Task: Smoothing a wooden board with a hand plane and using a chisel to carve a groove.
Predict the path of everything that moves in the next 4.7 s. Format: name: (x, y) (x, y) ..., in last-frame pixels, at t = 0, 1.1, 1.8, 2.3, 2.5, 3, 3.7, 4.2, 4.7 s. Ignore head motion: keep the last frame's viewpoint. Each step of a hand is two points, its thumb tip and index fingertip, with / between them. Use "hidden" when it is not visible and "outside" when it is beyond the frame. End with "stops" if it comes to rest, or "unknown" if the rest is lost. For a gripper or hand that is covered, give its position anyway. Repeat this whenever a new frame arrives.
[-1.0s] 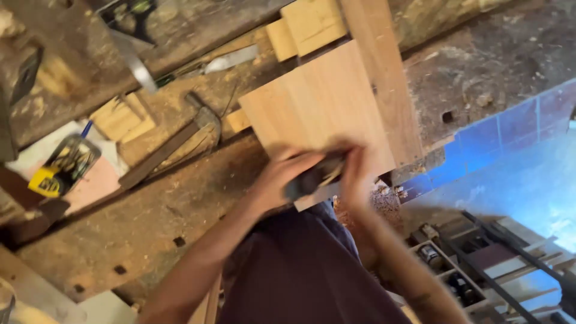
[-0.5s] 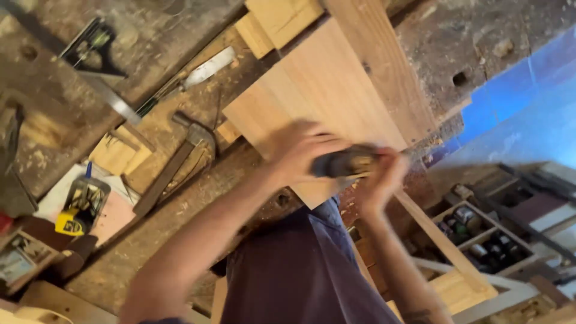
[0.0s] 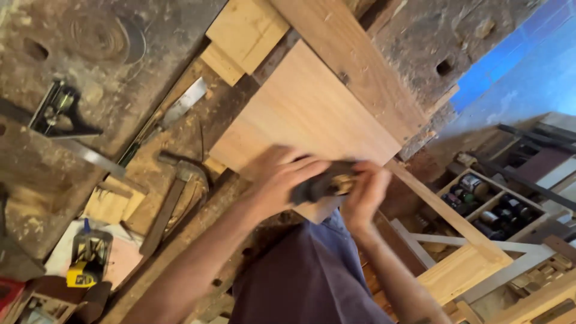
dark wooden hand plane: (328, 184) (296, 170) (356, 141) (276, 146) (363, 154) (334, 116) (207, 278) outside (259, 287)
left hand: (312, 195)/(333, 161) (297, 190)/(306, 145) (338, 163)/(353, 124) (279, 174)/(277, 125) (339, 172)/(351, 133) (322, 151)/(323, 106) (216, 299)/(197, 276) outside (257, 302)/(245, 280)
right hand: (374, 169)/(358, 165) (349, 153)/(333, 150) (402, 129)/(382, 126) (323, 123)/(311, 121) (400, 134)/(385, 132) (375, 99)/(363, 100) (300, 230)/(308, 194) (309, 243)/(330, 211) (304, 266)/(305, 240)

